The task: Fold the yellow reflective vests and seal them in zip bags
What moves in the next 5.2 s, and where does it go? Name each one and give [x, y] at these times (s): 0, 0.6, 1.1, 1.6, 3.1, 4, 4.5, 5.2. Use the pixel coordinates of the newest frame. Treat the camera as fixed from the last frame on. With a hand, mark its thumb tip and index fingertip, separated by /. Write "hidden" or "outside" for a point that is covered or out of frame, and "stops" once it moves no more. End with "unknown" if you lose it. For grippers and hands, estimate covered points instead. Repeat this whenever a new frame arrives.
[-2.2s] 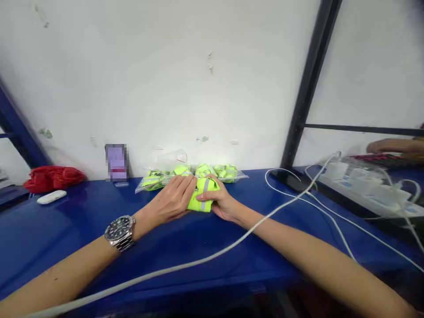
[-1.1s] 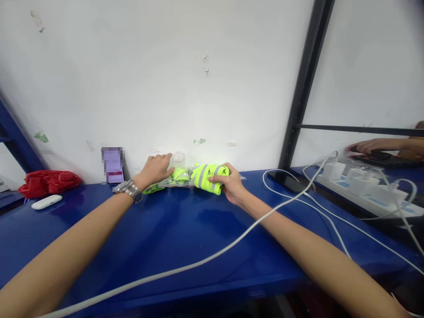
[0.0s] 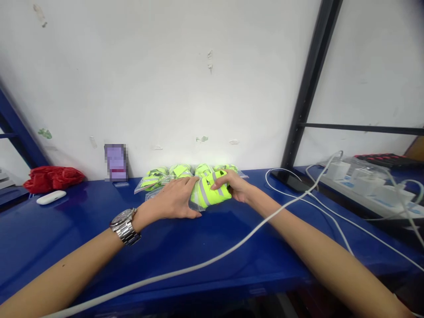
yellow reflective vest: [211, 190] [203, 188] [197, 189] [158, 200] [204, 193] [202, 186] stops
clear zip bag: [178, 201] [170, 193] [168, 194] [166, 200] [202, 186] [201, 181] [199, 182] [195, 184]
left hand: [198, 213]/[200, 181] [197, 201]/[200, 164] [195, 198]/[200, 163] [211, 222]/[212, 169] [187, 166]/[187, 168] [184, 164]/[181, 166] stops
right hand: [214, 189]/[210, 177] [200, 192]/[210, 178] [192, 188]/[198, 194] unknown

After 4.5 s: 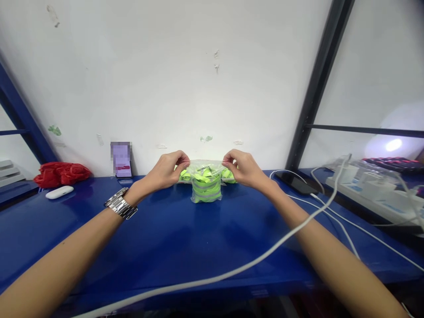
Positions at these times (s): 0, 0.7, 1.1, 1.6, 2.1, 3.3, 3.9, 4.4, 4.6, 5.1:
left hand: [190, 164]/[188, 166] [188, 165]/[186, 167] [188, 165]/[186, 167] [189, 166]/[188, 167] [190, 168]/[189, 170] [198, 170]/[197, 171] [202, 174]/[201, 174] [202, 175]/[201, 177] [203, 176]/[202, 177] [206, 177]/[203, 181]
right hand: [225, 163]/[225, 165] [223, 166]/[223, 164] [224, 165]/[224, 158] [223, 167]/[222, 162] [223, 168]/[224, 168] [217, 171]/[218, 172] [216, 173]/[217, 174] [215, 175]/[216, 176] [214, 175]/[215, 177] [212, 178]/[212, 180]

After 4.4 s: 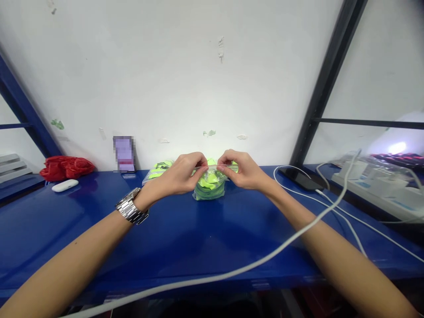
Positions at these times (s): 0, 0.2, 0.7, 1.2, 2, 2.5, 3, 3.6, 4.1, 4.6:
yellow reflective vest: [209, 185] [210, 185] [210, 186] [209, 185] [211, 184] [168, 207] [118, 221] [120, 183] [142, 172] [142, 172]
clear zip bag: [209, 181] [210, 181] [210, 182] [209, 183] [210, 182] [165, 210] [113, 230] [119, 187] [137, 174] [137, 174]
yellow reflective vest: [159, 170] [159, 170] [159, 170] [159, 170] [159, 170] [159, 170] [159, 170] [159, 170] [161, 170] [168, 172]
clear zip bag: [157, 172] [157, 172] [157, 172] [157, 172] [157, 172] [157, 172] [157, 172] [157, 172] [160, 172] [167, 175]
left hand: [206, 169]/[205, 171] [208, 170]/[207, 171] [211, 171]/[208, 175] [197, 168]/[192, 172] [200, 174]/[191, 175] [152, 220]/[168, 195] [97, 243]/[108, 203] [126, 189]/[131, 181] [166, 177]/[165, 160] unknown
right hand: [220, 169]/[221, 171] [219, 169]/[220, 171] [216, 172]/[216, 174] [225, 168]/[229, 171] [222, 155]/[230, 160] [215, 164]/[219, 176] [203, 178]/[209, 187] [198, 188]/[208, 195] [200, 192]/[211, 200] [203, 186]/[208, 193]

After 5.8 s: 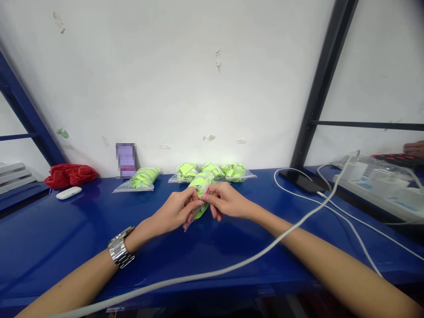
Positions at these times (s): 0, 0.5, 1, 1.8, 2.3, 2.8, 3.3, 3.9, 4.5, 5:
yellow reflective vest: [201, 192] [198, 191] [199, 193] [199, 191] [199, 186] [195, 183] [195, 191] [219, 176] [218, 209] [214, 209]
clear zip bag: [199, 195] [198, 193] [198, 196] [199, 191] [202, 186] [198, 183] [198, 191] [167, 173] [154, 190] [162, 181]
left hand: [204, 202]/[195, 207] [198, 208]/[196, 213] [188, 195]/[186, 201] [184, 195]/[179, 200] [174, 175]/[176, 186] [175, 175]/[176, 188] [175, 177]/[165, 192] [139, 162]/[143, 170] [159, 165]/[151, 163] [151, 182]/[159, 180]
right hand: [201, 198]/[206, 206] [205, 203]/[206, 207] [206, 199]/[222, 205] [219, 186]/[219, 186] [216, 175]/[217, 180] [212, 178]/[218, 180] [203, 186]/[203, 191] [229, 173]/[229, 168] [223, 195]/[222, 191] [219, 194]/[221, 195]

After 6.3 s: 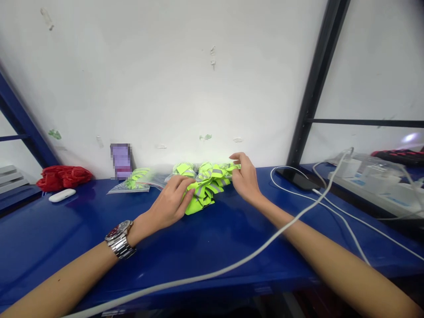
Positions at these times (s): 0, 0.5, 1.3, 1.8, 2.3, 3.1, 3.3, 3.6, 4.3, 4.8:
yellow reflective vest: [205, 187] [198, 182] [189, 170] [191, 166] [196, 182] [211, 178] [208, 175] [205, 155] [200, 181] [196, 178]
left hand: [194, 194]/[198, 179] [197, 184]/[193, 176] [179, 117]/[174, 113] [186, 110]/[179, 113] [173, 151]/[166, 150] [180, 173]/[191, 165] [176, 157]/[178, 152] [188, 126]/[183, 118] [199, 210]/[199, 192] [173, 188]/[184, 182]
right hand: [236, 172]/[230, 159] [218, 180]/[209, 164] [218, 188]/[209, 184] [217, 205]/[208, 197] [231, 164]/[228, 162] [248, 162]/[240, 160] [243, 159]/[237, 159] [236, 163]/[239, 160] [217, 186]/[222, 183] [211, 188]/[213, 182]

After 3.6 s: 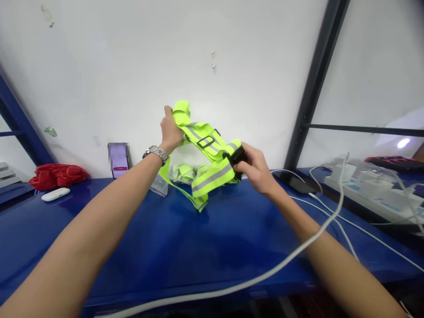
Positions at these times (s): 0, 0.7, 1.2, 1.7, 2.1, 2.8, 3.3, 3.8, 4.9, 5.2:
yellow reflective vest: [204, 157] [198, 183] [194, 180] [189, 185] [189, 187] [196, 185] [192, 185] [191, 185] [186, 187] [187, 186]
left hand: [188, 127]/[183, 120] [196, 212]/[197, 194] [170, 189]/[182, 184] [196, 206]/[199, 195] [194, 209]/[192, 207] [188, 200]/[191, 188] [192, 205]/[196, 181] [193, 205]/[196, 182] [196, 210]/[200, 186] [196, 206]/[199, 182]
right hand: [235, 167]/[237, 164] [215, 188]/[220, 185] [210, 190]/[212, 185] [204, 192]/[202, 188] [204, 195]/[201, 191] [221, 177]/[222, 175] [212, 185]/[212, 184] [211, 186]/[209, 183] [204, 185]/[201, 170] [203, 184]/[199, 182]

